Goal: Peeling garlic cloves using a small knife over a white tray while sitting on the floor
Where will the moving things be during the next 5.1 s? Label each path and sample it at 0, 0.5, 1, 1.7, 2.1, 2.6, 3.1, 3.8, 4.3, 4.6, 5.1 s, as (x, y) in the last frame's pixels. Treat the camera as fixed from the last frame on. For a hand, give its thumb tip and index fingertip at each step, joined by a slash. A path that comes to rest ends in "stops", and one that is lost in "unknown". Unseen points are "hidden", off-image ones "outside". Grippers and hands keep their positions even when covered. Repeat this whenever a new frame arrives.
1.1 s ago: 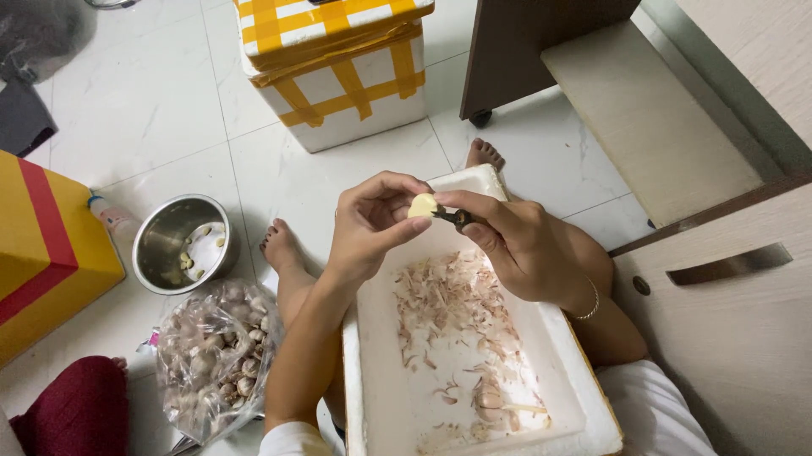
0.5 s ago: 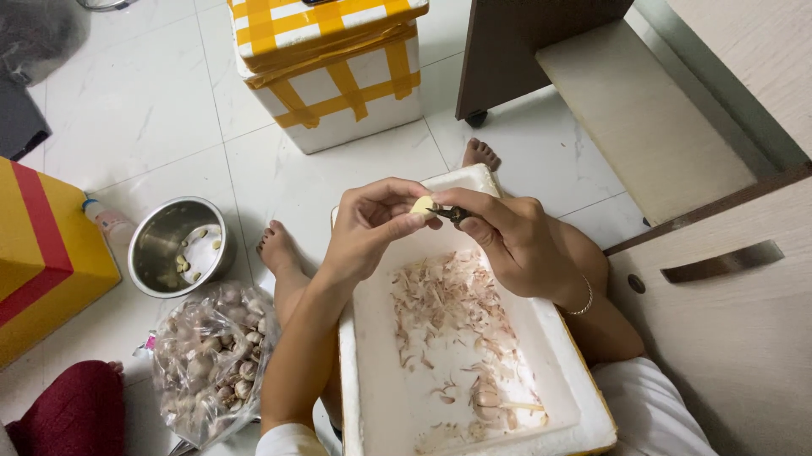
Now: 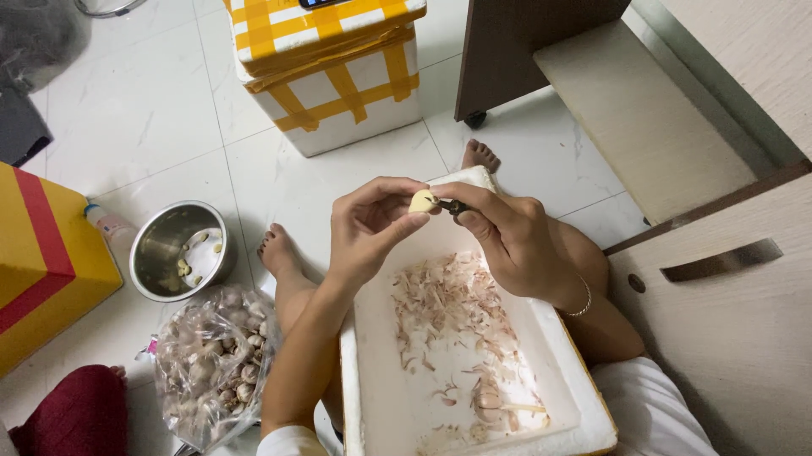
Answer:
pale garlic clove: (422, 203) (421, 202) (422, 206) (401, 205) (420, 216) (419, 215) (420, 212) (420, 211) (425, 216) (423, 218) (420, 210)
small dark knife: (453, 208) (453, 206) (454, 208) (428, 281) (447, 235) (442, 234) (442, 235) (448, 226) (459, 220) (475, 208) (439, 230)
left hand: (430, 218)/(426, 189) (427, 219)/(417, 195) (424, 221)/(419, 191) (408, 219)/(402, 183) (419, 225)/(422, 178) (417, 220)/(425, 183) (416, 218)/(425, 185) (420, 218)/(427, 185) (423, 225)/(430, 188) (421, 226)/(431, 192) (417, 214)/(429, 196)
right hand: (466, 213)/(435, 190) (465, 212)/(436, 190) (469, 207)/(438, 188) (444, 281)/(405, 271) (463, 240)/(438, 211) (459, 235)/(429, 216) (459, 235)/(425, 221) (460, 225)/(423, 213) (473, 220)/(442, 206) (485, 212)/(463, 191) (454, 233)/(425, 217)

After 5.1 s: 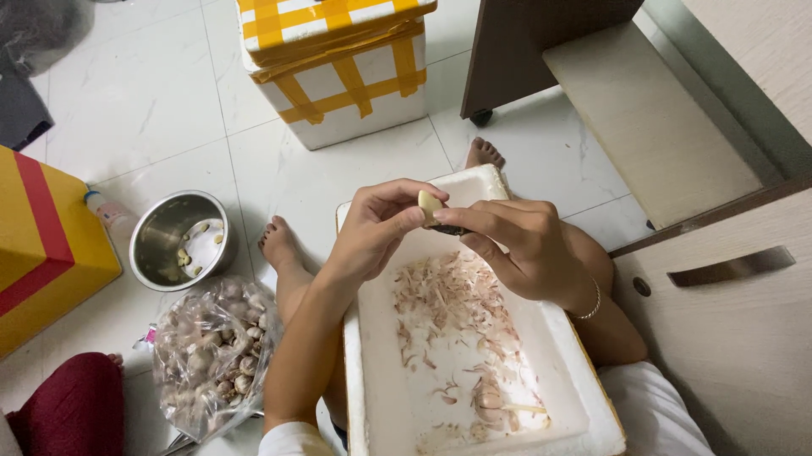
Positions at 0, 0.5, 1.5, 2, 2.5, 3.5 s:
small dark knife: (450, 229) (450, 229) hidden hidden (445, 222) (519, 205)
right hand: (466, 233)/(437, 215) (469, 230)/(440, 215) (462, 225)/(436, 222) (461, 225)/(434, 219) (463, 222)/(437, 207) (491, 226)/(512, 174)

